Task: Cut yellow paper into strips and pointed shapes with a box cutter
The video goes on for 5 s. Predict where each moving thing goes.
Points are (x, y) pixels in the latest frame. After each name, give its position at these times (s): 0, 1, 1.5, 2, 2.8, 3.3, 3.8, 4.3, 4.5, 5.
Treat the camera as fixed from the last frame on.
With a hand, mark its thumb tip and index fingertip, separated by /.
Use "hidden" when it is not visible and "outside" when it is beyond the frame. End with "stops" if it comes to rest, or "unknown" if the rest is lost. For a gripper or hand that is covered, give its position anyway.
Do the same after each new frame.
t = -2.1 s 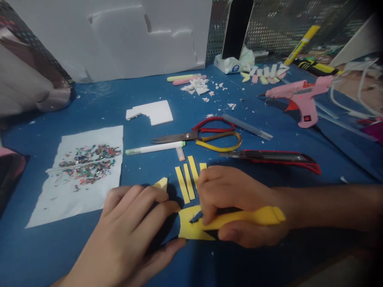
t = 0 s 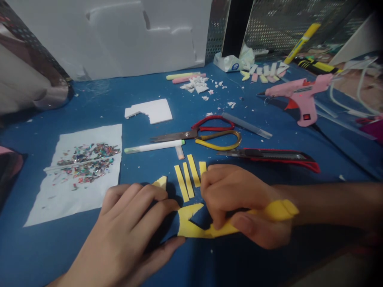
yellow highlighter pen: (254, 219) (230, 218) (234, 221) (236, 227) (237, 228) (236, 229) (233, 222) (234, 219) (241, 223) (239, 219)
left hand: (177, 228)/(176, 211) (188, 237)/(178, 212) stops
right hand: (236, 231)/(243, 226) (207, 243)/(210, 230) (207, 251)/(214, 233) (209, 263)/(213, 237) (211, 278)/(212, 237) (213, 278)/(212, 238) (214, 257)/(214, 233) (216, 248)/(216, 232) (223, 254)/(223, 234) (218, 251)/(221, 231)

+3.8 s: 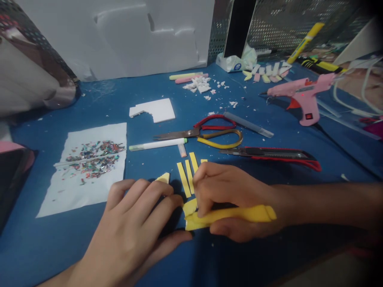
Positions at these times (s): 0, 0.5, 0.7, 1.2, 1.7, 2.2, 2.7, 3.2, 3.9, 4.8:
yellow highlighter pen: (233, 214) (234, 211) (241, 214) (239, 211) (239, 211) (247, 215) (246, 212) (247, 211) (255, 194) (261, 208)
yellow forked fish-tail cutout: (191, 216) (191, 216) (190, 215) (190, 216) (191, 216) (191, 216) (191, 216) (191, 216) (195, 223) (197, 230)
left hand: (190, 228)/(180, 208) (191, 227)/(180, 206) (191, 227)/(180, 206) (190, 228)/(179, 208) (191, 230)/(179, 207) (190, 227)/(179, 206) (190, 228)/(179, 208) (189, 227)/(179, 207) (187, 231)/(186, 211) (193, 267)/(188, 216)
right hand: (215, 244)/(215, 225) (217, 236)/(217, 224) (223, 240)/(224, 226) (219, 238)/(222, 224) (224, 236)/(220, 224) (224, 236)/(225, 226) (224, 230)/(227, 223) (217, 224)/(226, 221) (243, 185)/(237, 209) (239, 224)/(245, 218)

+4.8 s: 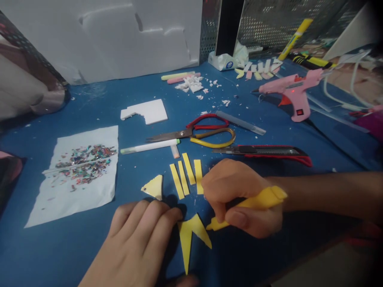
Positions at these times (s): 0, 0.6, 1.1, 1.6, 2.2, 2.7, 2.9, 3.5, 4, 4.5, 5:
yellow highlighter pen: (248, 208) (239, 216) (234, 210) (239, 211) (240, 212) (229, 207) (239, 213) (241, 211) (239, 212) (231, 205) (239, 206)
yellow forked fish-tail cutout: (191, 231) (186, 227) stops
left hand: (187, 269)/(181, 218) (186, 262)/(176, 217) (189, 263)/(176, 219) stops
right hand: (225, 226)/(236, 218) (209, 225)/(235, 221) (208, 218)/(232, 217) (207, 218)/(235, 214) (209, 219)/(233, 214) (205, 219)/(225, 216) (207, 226)/(231, 220) (210, 222)/(234, 216) (209, 221)/(234, 215) (205, 212)/(227, 212) (227, 217)/(208, 213)

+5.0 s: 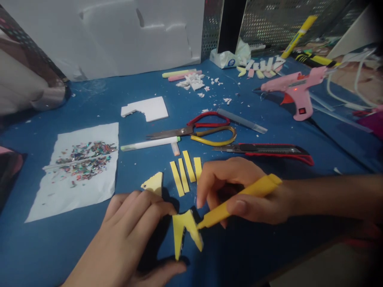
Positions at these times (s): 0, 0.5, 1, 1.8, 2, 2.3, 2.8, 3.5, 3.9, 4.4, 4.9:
yellow highlighter pen: (239, 203) (250, 203) (237, 202) (237, 205) (233, 202) (236, 205) (234, 198) (235, 199) (234, 199) (235, 198) (231, 194)
right hand: (227, 212)/(207, 209) (218, 211)/(228, 228) (207, 209)/(230, 206) (209, 223)/(229, 212) (207, 222)/(223, 213) (206, 225)/(223, 215) (205, 210)/(223, 209) (204, 209)/(223, 208) (203, 206)/(221, 207) (202, 205)/(222, 208) (202, 198)/(220, 203)

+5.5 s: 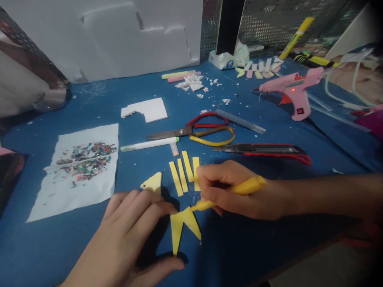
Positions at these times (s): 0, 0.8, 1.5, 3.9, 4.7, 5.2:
yellow highlighter pen: (230, 195) (233, 194) (247, 171) (238, 171) (238, 163) (239, 168)
wide yellow strip: (196, 173) (196, 173) (196, 173) (196, 173) (198, 173) (200, 181)
left hand: (187, 255)/(176, 215) (187, 258)/(176, 214) (189, 265)/(179, 213) (182, 262)/(190, 207) stops
right hand: (200, 200)/(221, 203) (202, 199)/(227, 204) (221, 158)/(218, 170) (211, 164)/(227, 168) (211, 154)/(227, 163) (211, 162)/(226, 167)

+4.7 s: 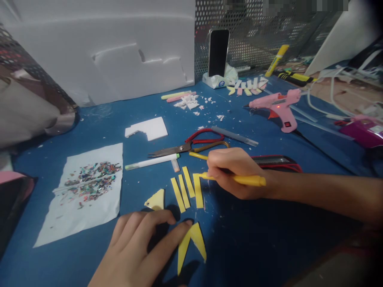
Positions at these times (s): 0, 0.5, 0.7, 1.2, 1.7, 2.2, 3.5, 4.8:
yellow highlighter pen: (233, 179) (235, 183) (233, 185) (236, 187) (237, 186) (237, 189) (239, 187) (246, 196)
wide yellow strip: (198, 191) (201, 198) (201, 198) (202, 203) stops
left hand: (188, 283)/(192, 224) (186, 281)/(190, 223) outside/(194, 224) outside/(206, 228) (195, 258)/(205, 227) (196, 260)/(206, 227) (197, 259)/(206, 227) (192, 250)/(206, 227)
right hand: (209, 171)/(224, 179) (210, 178)/(223, 183) (209, 180)/(222, 184) (210, 184)/(224, 187) (211, 184)/(225, 187) (211, 187)/(225, 187) (214, 182)/(227, 186) (221, 194)/(237, 199)

